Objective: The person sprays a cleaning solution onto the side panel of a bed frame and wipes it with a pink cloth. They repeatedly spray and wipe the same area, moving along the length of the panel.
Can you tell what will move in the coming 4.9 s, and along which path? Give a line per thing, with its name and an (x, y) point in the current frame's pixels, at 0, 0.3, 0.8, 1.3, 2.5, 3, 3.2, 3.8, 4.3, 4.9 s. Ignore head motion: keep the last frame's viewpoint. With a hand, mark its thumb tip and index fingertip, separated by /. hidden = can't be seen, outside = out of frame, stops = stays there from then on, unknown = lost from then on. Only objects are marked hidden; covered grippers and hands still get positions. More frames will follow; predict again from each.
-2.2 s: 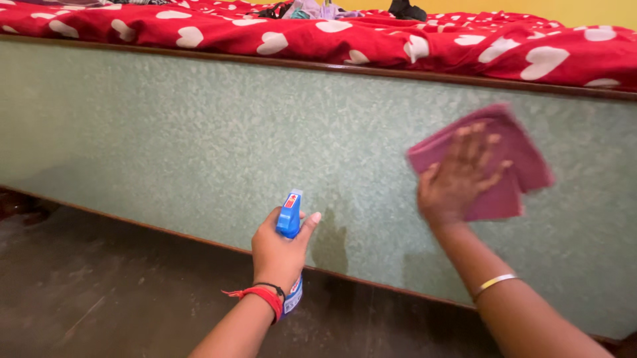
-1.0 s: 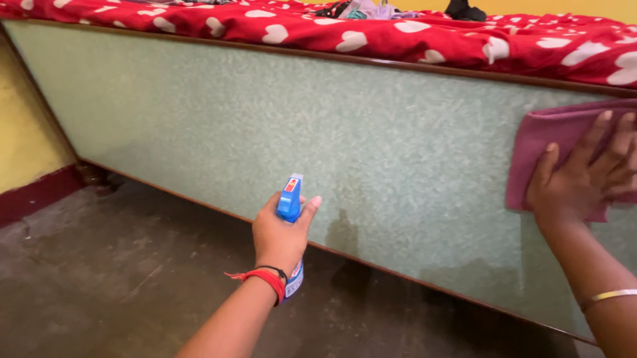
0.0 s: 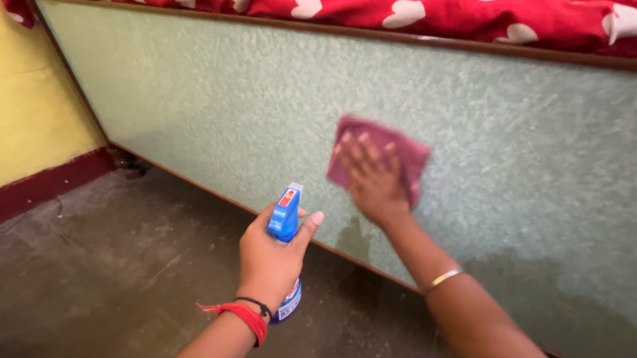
blue spray bottle: (285, 254) (286, 258) (319, 256) (394, 264) (413, 271) (441, 271) (437, 271) (406, 266) stops
pink cloth: (378, 161) (363, 206) (557, 158) outside outside outside outside (432, 252) outside outside
left hand: (318, 217)/(299, 222) (319, 219)/(301, 224) (352, 213)/(333, 218) (435, 219)/(412, 225) (458, 226)/(431, 230) (489, 226)/(461, 235) (485, 228)/(455, 234) (449, 229)/(423, 232) stops
right hand: (358, 179)/(343, 150) (352, 219)/(335, 198) (508, 173)/(521, 132) outside outside outside outside (412, 267)/(395, 246) outside outside

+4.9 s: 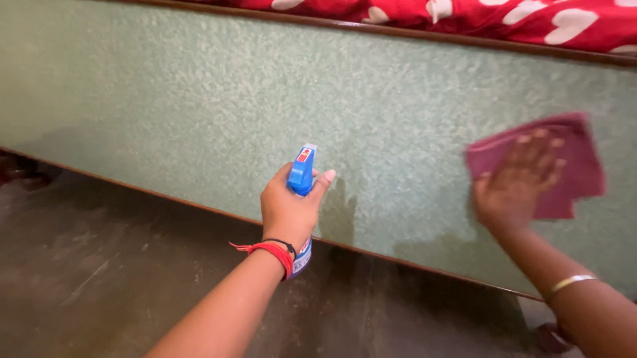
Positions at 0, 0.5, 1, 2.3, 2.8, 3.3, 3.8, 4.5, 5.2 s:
blue spray bottle: (301, 212) (285, 211) (289, 208) (270, 207) (286, 213) (306, 211) (288, 213) (345, 210) (433, 224)
pink cloth: (538, 167) (358, 223) (501, 160) (318, 182) (531, 139) (505, 118) (308, 171) (584, 141) (475, 184)
left hand: (331, 174)/(313, 183) (314, 177)/(296, 185) (318, 170)/(300, 179) (297, 172)/(282, 180) (310, 169)/(299, 175) (327, 172)/(318, 178) (311, 178)/(302, 184) (372, 172)/(360, 179) (467, 180)/(449, 190)
right hand: (482, 174)/(522, 136) (349, 237)/(328, 221) (460, 184)/(469, 146) (310, 201)/(296, 188) (488, 138)/(520, 103) (458, 109)/(497, 72) (293, 196)/(280, 171) (534, 150)/(573, 110) (469, 217)/(455, 200)

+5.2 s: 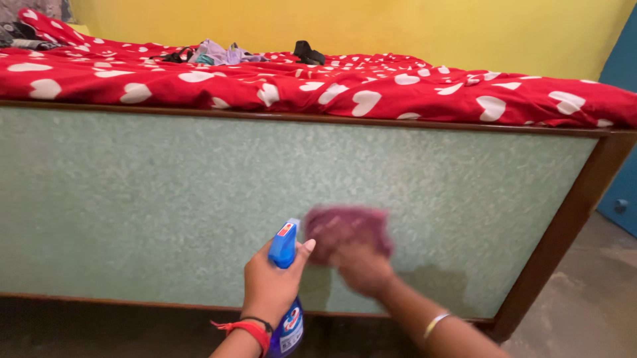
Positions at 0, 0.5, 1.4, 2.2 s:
blue spray bottle: (286, 290) (316, 287) (333, 274) (296, 277)
pink cloth: (346, 234) (445, 197) (507, 228) (307, 232)
left hand: (309, 241)/(299, 252) (344, 247)/(327, 256) (356, 233)/(340, 244) (315, 240)/(303, 251)
right hand: (346, 266)/(332, 252) (420, 221)/(424, 190) (467, 221)/(506, 198) (307, 262)/(296, 243)

